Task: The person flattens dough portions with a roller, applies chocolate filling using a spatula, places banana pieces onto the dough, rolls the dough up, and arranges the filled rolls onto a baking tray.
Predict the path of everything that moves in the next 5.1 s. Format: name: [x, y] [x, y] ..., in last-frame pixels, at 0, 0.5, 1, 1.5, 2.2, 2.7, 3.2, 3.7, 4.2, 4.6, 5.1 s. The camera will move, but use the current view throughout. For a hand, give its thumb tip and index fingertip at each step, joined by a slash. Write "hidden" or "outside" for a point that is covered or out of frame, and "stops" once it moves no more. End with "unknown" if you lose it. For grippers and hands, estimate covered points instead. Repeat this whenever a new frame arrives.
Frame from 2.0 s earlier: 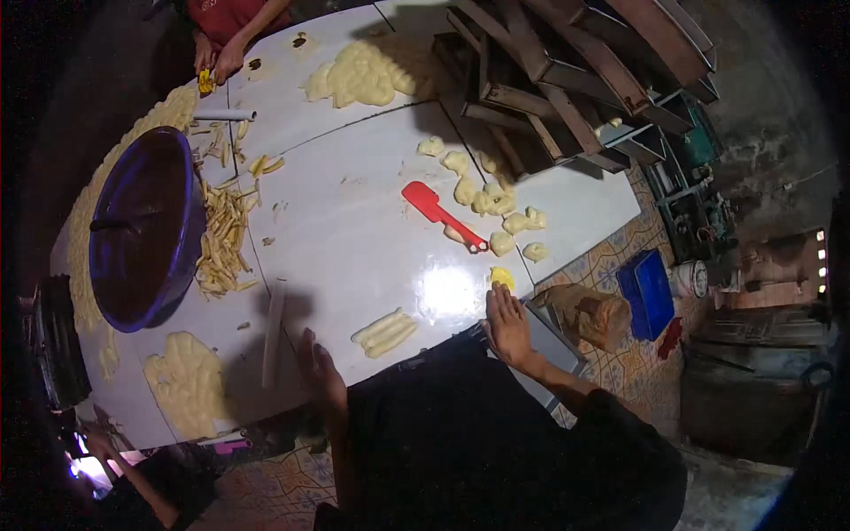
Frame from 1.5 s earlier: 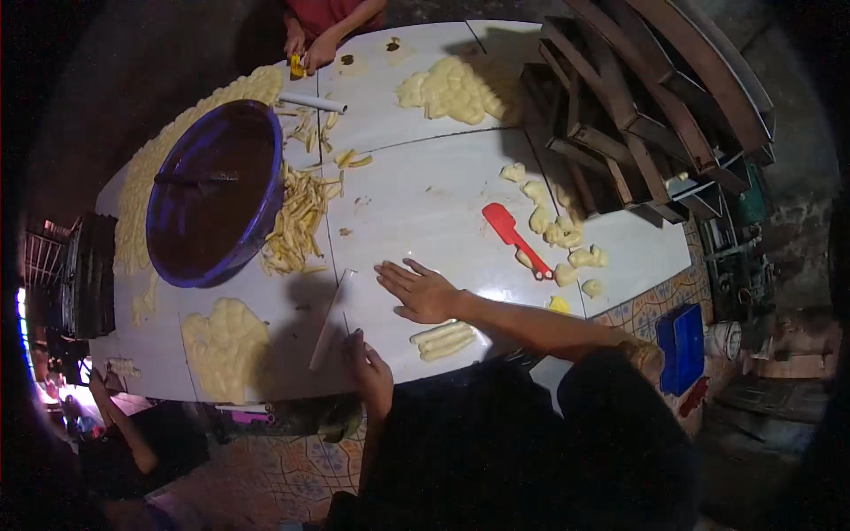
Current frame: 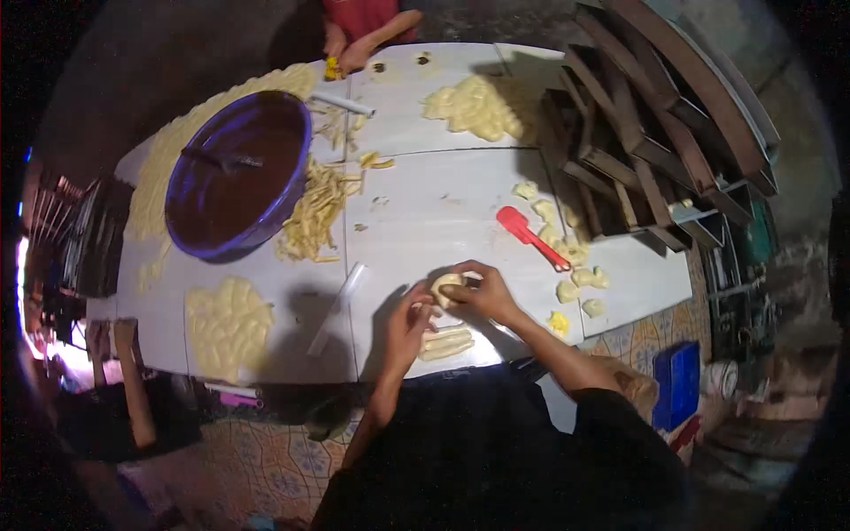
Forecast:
red spatula: [526, 234] [526, 234] [526, 234] [526, 234] [523, 228] [281, 174] [265, 190] [454, 282] [490, 306] [522, 239] [522, 239]
white rolling pin: [337, 308] [337, 308] [360, 304] [418, 305] [388, 245] [311, 341] [324, 340] [327, 334] [329, 350] [326, 350] [331, 338]
dough portion: [448, 288] [425, 291] stops
banana piece: hidden hidden hidden hidden hidden hidden hidden [322, 258] [322, 258] [319, 266] [412, 279]
left hand: [423, 303]/[420, 287] [444, 309]/[421, 270] [365, 326]/[360, 310] [415, 319]/[407, 300] [402, 257]/[401, 227] [342, 334]/[335, 328] [351, 343]/[343, 331] [343, 340]/[329, 323] [342, 342]/[328, 330] [347, 340]/[332, 325] [348, 333]/[326, 319]
right hand: [449, 282]/[455, 272] [438, 304]/[424, 281] [449, 299]/[440, 275] [456, 314]/[449, 293] [527, 231]/[532, 224] [305, 175]/[301, 165] [278, 199]/[277, 194] [453, 293]/[438, 277] [480, 312]/[476, 293] [353, 266]/[348, 255] [415, 284]/[405, 275]

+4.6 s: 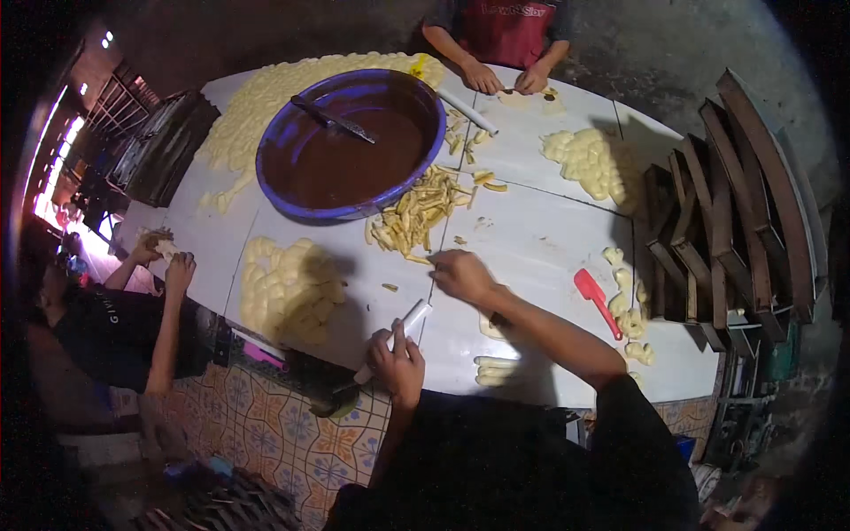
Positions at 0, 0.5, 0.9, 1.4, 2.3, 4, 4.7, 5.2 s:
dough portion: [493, 323] [493, 323] [509, 311] [504, 304] [506, 279] [515, 370] stops
pair of filled dough rolls: [497, 377] [497, 377] [497, 377] [497, 377] [497, 377] [538, 410] [513, 442] [533, 438]
banana piece: [418, 259] [504, 304] [513, 319] hidden hidden hidden hidden hidden
left hand: [412, 335]/[403, 317] [413, 329]/[399, 309] [497, 334]/[499, 325] [501, 321]/[505, 298] [494, 280]/[504, 247] [442, 303]/[447, 299] [419, 292]/[416, 271] [421, 304]/[420, 285]
right hand: [446, 269]/[444, 257] [498, 307]/[491, 296] [519, 334]/[515, 326] [519, 317]/[514, 299] [513, 281]/[512, 262] [549, 403]/[542, 388] [510, 444]/[518, 440] [558, 440]/[565, 435]

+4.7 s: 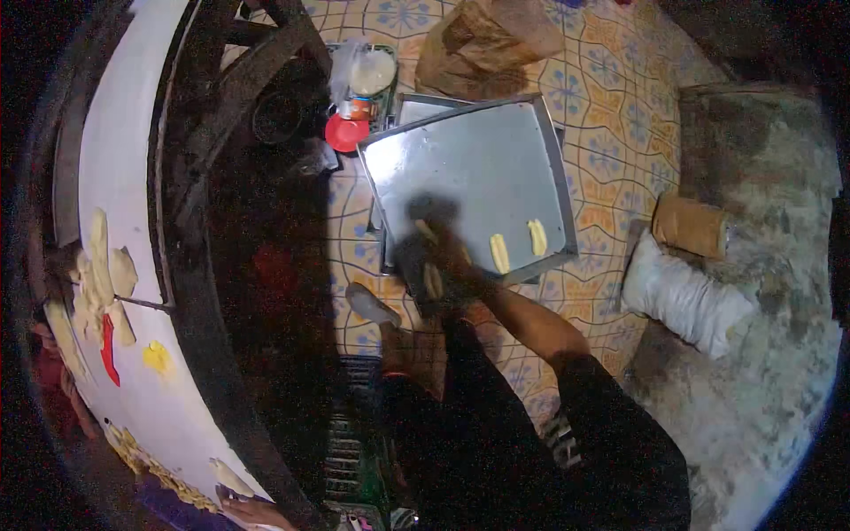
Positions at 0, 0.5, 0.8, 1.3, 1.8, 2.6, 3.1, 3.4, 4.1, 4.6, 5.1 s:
dough portion: [228, 479] [228, 479] [239, 485] [333, 383] [441, 202] hidden hidden hidden hidden hidden hidden
dough portion: [122, 272] [122, 272] [122, 272] [122, 272] [122, 272] [122, 272] [122, 272] [122, 272] [170, 454] [194, 472] [201, 450]
filled dough roll: [236, 481] [236, 481] [248, 486] [343, 390] [449, 201] hidden hidden hidden hidden hidden hidden
pair of filled dough rolls: [426, 232] [403, 227] [403, 227] [403, 227] [403, 227] hidden hidden hidden hidden hidden hidden
left hand: [236, 493]/[226, 490] [246, 482]/[234, 479] [250, 476]/[228, 469] [240, 485]/[229, 478] [231, 499]/[222, 498] [243, 471]/[229, 469] [262, 494]/[250, 489] [259, 492]/[253, 480] [200, 454]/[194, 432] [213, 461]/[194, 463] [254, 479]/[234, 497]
right hand: [429, 237]/[426, 219] [363, 248]/[358, 223] [255, 457]/[232, 470] [340, 382]/[317, 353] [458, 198]/[449, 174] [236, 367]/[202, 335] [250, 455]/[218, 442] [235, 456]/[204, 435] [178, 438]/[166, 424] [202, 458]/[185, 447] [213, 436]/[193, 425]

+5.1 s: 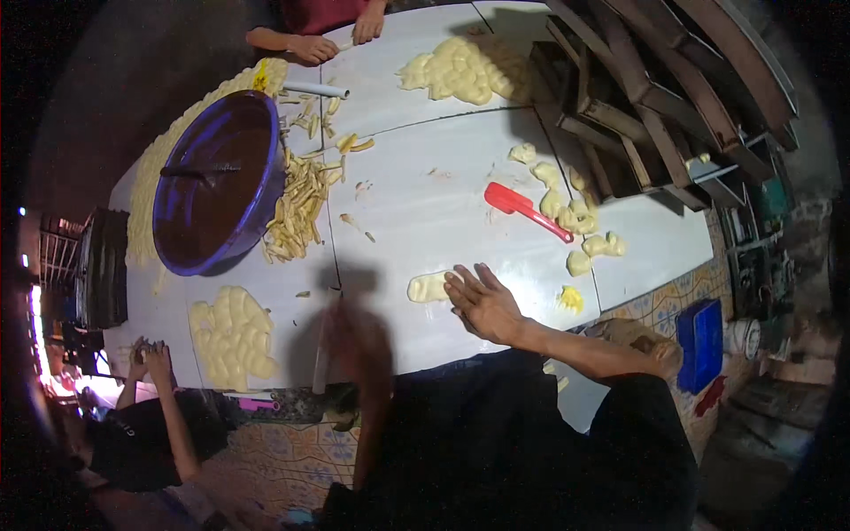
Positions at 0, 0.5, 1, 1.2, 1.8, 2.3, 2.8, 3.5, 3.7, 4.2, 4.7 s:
red spatula: [522, 207] [522, 207] [522, 207] [522, 207] [415, 180] [270, 191] [408, 221] [519, 267] [516, 210] stops
white rolling pin: [325, 342] [433, 283] [437, 268] [431, 237] [336, 334] [336, 342] [340, 342] [329, 347] [334, 340] stops
left hand: [387, 329]/[351, 304] [405, 304]/[410, 285] [410, 240]/[387, 212] [400, 194]/[368, 169] [354, 332]/[342, 308] [356, 339]/[345, 327] [349, 343]/[340, 331] [341, 341]/[329, 322] [347, 338]/[332, 320] stops
right hand: [457, 305]/[453, 280] [458, 290]/[456, 272] [450, 245]/[447, 230] [466, 199]/[472, 183] [430, 184]/[417, 178] [270, 198]/[269, 196] [405, 230]/[384, 240] [513, 291]/[508, 274] [421, 235]/[418, 224] [306, 233]/[304, 230] [329, 233]/[331, 231]

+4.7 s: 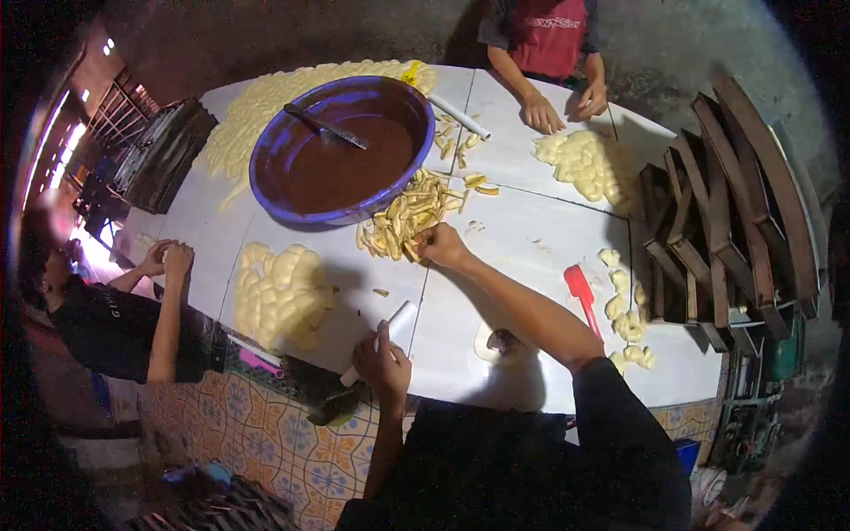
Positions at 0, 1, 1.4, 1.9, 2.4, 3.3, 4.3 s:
dough portion: [498, 341] [498, 341] [507, 330] [508, 326] [508, 314] [493, 384] [493, 384]
dough portion: [618, 361] [618, 361] [618, 361] [618, 361] [618, 361] [618, 361] [508, 346]
banana piece: [420, 244] [494, 328] [498, 338] hidden hidden hidden hidden
left hand: [390, 340]/[384, 322] [479, 329]/[485, 315] [487, 356]/[492, 343] [485, 339]/[498, 324] [501, 320]/[489, 288] [470, 387]/[480, 366] [510, 363]/[507, 317]
right hand: [420, 244]/[421, 243] [503, 335]/[502, 326] [509, 356]/[505, 345] [514, 346]/[512, 331] [509, 324]/[528, 301] [540, 382]/[535, 365] [506, 352]/[508, 324]

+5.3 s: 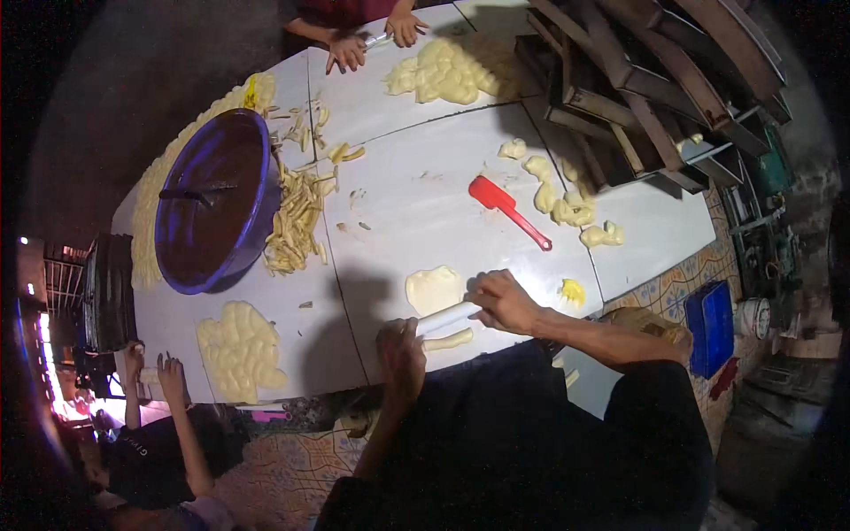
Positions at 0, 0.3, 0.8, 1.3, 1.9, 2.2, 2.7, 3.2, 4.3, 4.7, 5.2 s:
red spatula: [505, 206] [505, 206] [501, 209] [260, 190] [251, 181] [442, 249] [501, 293] [529, 202] stops
white rolling pin: [441, 320] [425, 264] [378, 252] [325, 361] [327, 354] [333, 359] [328, 356] [330, 356] [317, 347] stops
dough portion: [434, 289] [434, 289] [434, 289] [434, 289] [434, 289] [434, 289] [434, 289] [434, 289] [434, 289] [425, 277] [422, 270]
banana piece: hidden hidden hidden hidden hidden hidden hidden [327, 252] [434, 290] [430, 288] hidden
left hand: [417, 332]/[412, 315] [395, 242]/[368, 218] [396, 252]/[394, 214] [348, 351]/[337, 340] [340, 353]/[335, 344] [343, 357]/[333, 345] [337, 351]/[321, 337] [350, 355]/[330, 338] [411, 297]/[406, 284] [417, 290]/[417, 286] [414, 289]/[413, 272]
right hand: [475, 311]/[467, 294] [437, 244]/[436, 227] [500, 210]/[507, 197] [262, 192]/[267, 184] [258, 200]/[254, 209] [442, 270]/[425, 257] [494, 306]/[485, 285] [348, 256]/[329, 255] [444, 286]/[431, 281] [453, 275]/[445, 273] [446, 277]/[438, 267]

